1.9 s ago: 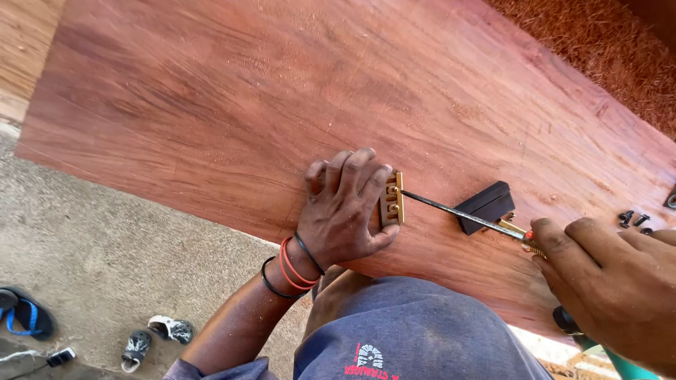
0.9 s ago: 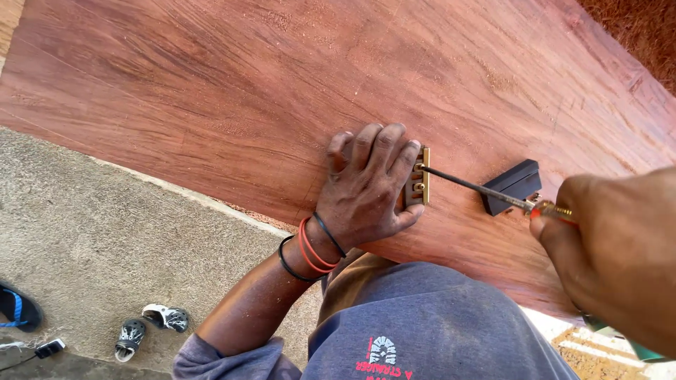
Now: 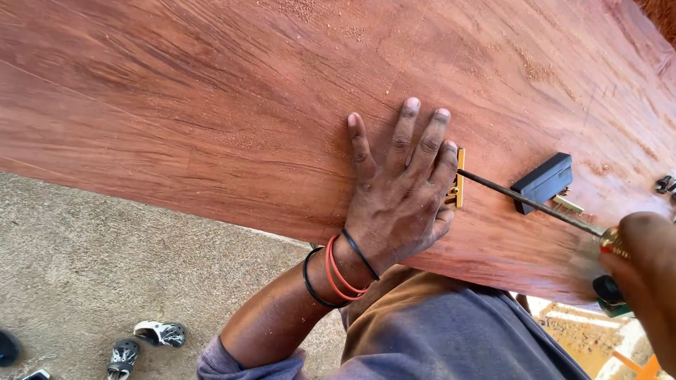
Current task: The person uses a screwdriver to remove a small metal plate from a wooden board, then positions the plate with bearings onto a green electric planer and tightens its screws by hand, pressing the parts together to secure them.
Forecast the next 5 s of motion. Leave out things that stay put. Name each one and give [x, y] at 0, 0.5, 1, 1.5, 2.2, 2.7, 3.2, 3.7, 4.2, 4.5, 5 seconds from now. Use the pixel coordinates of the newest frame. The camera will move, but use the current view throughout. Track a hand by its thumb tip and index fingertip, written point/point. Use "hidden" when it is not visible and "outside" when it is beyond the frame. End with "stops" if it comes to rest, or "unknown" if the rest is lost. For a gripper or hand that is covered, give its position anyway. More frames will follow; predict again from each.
red-handled screwdriver: [591, 229] [586, 233] [587, 227] [596, 256] [594, 251] [586, 261] [568, 267] [573, 262] [582, 249] [569, 258] [587, 243]
right hand: [603, 259]/[613, 236] [615, 256]/[627, 226] [618, 248]/[633, 245] [614, 265]/[623, 263] [617, 261]/[622, 260] [620, 283]/[606, 241] [575, 283]/[578, 272] [588, 295]/[599, 276] [599, 283]/[604, 232] [592, 280]/[595, 266] [602, 269]/[651, 239]

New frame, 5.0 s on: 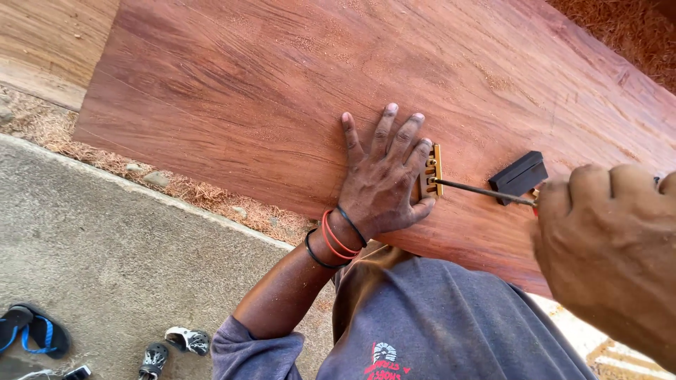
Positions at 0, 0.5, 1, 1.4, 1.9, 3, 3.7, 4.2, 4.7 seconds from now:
red-handled screwdriver: [518, 199] [591, 166] [538, 121] [531, 118] stops
slotted metal planer blade: [429, 174] [432, 175] [431, 182] [425, 180] [422, 180] stops
right hand: [541, 226]/[577, 200] [631, 174]/[636, 153] [538, 146]/[561, 120] [431, 199]/[443, 184] [428, 197]/[435, 181] [426, 178]/[430, 162] [429, 194]/[438, 177] [425, 198]/[430, 184] [423, 198]/[429, 188]

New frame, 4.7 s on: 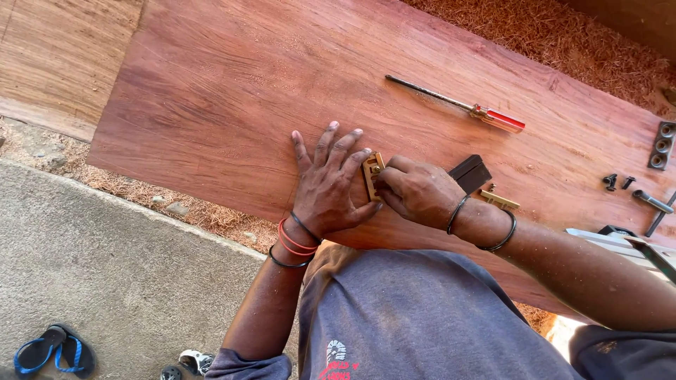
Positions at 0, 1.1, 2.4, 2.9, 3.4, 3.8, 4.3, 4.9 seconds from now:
red-handled screwdriver: [462, 106] [462, 106] [473, 105] [447, 156] [419, 150] [415, 150] [400, 153] [394, 154]
brass strip with two tabs: [380, 163] [388, 175] [386, 174] [383, 171] stops
right hand: [380, 194]/[384, 184] [506, 189]/[504, 185] [501, 132]/[525, 110] [458, 162]/[484, 121] [423, 164]/[446, 122] [420, 164]/[440, 122] [415, 163]/[417, 107] [409, 165]/[430, 119]

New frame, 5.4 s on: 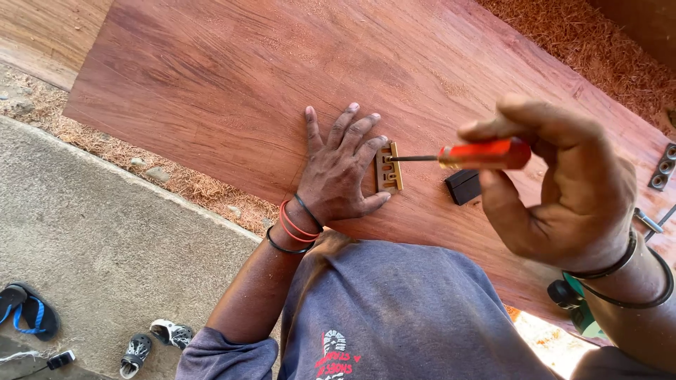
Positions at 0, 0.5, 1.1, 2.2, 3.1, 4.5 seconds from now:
red-handled screwdriver: [459, 156] [463, 161] [466, 168] [543, 166] outside [522, 115]
left hand: [389, 196]/[383, 140] [388, 195]/[384, 141] [388, 197]/[384, 141] [397, 194]/[389, 140] [509, 200]/[505, 196] [382, 192]/[389, 133]
right hand: [488, 162]/[501, 113] [491, 161]/[483, 134] [484, 186]/[500, 146] [545, 163]/[606, 148] [670, 253]/outside [450, 167]/[461, 130]

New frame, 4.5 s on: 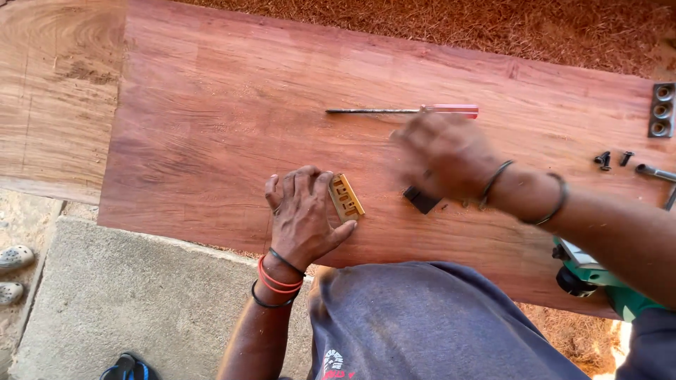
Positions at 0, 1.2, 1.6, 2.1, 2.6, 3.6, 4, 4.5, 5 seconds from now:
slotted metal planer blade: [342, 198] [343, 205] [364, 218] [387, 223] outside outside [584, 153] [515, 141] [513, 140]
brass strip with two tabs: [353, 194] [500, 149] stops
black plastic gauge block: [423, 197] [423, 197] [420, 182] [413, 178] [387, 192] stops
dark three-hole clamp plate: [661, 111] [661, 111] [661, 111] [661, 111] [661, 111] [661, 111] [635, 113] [607, 115] [645, 236]
green electric planer: [607, 280] [607, 280] [607, 280] [607, 280] [582, 267] [589, 271] [589, 271] [589, 271] [595, 291]
left hand: [352, 225]/[329, 175] [357, 230]/[334, 177] [371, 248]/[357, 189] [390, 252]/[383, 190] outside outside [591, 183]/[618, 126] [513, 170]/[521, 127] [616, 242]/[611, 197]
right hand: [403, 175]/[397, 137] [500, 182]/[472, 118] [419, 197]/[425, 152] [422, 205]/[419, 156] outside outside/[672, 216] [615, 132]/[600, 121] [588, 148]/[597, 85] [657, 278]/[597, 215]

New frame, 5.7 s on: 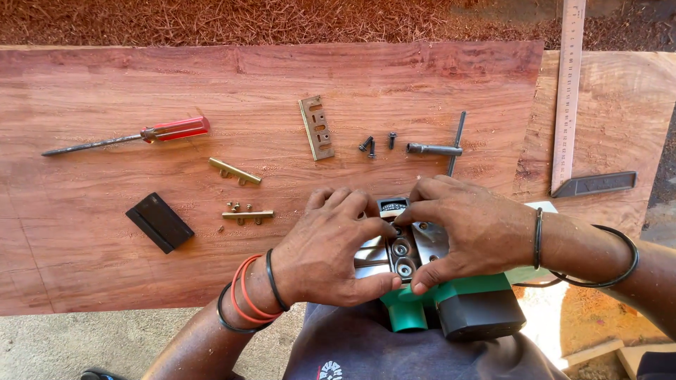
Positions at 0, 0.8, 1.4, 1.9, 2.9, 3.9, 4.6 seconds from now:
dark three-hole clamp plate: [401, 251] [401, 247] [393, 238] stops
green electric planer: [444, 280] [460, 273] [459, 289] stops
black bolt: [392, 139] [392, 139] [390, 206] [390, 211] hidden [390, 211] hidden
left hand: [393, 290]/[390, 235] [405, 285]/[398, 240] [395, 279]/[391, 241] stops
right hand: [415, 299]/[396, 225] [397, 140]/[386, 122] [410, 224]/[402, 215] [407, 234]/[396, 222] [396, 230]/[402, 219] [406, 223]/[393, 215] [402, 236]/[393, 223]

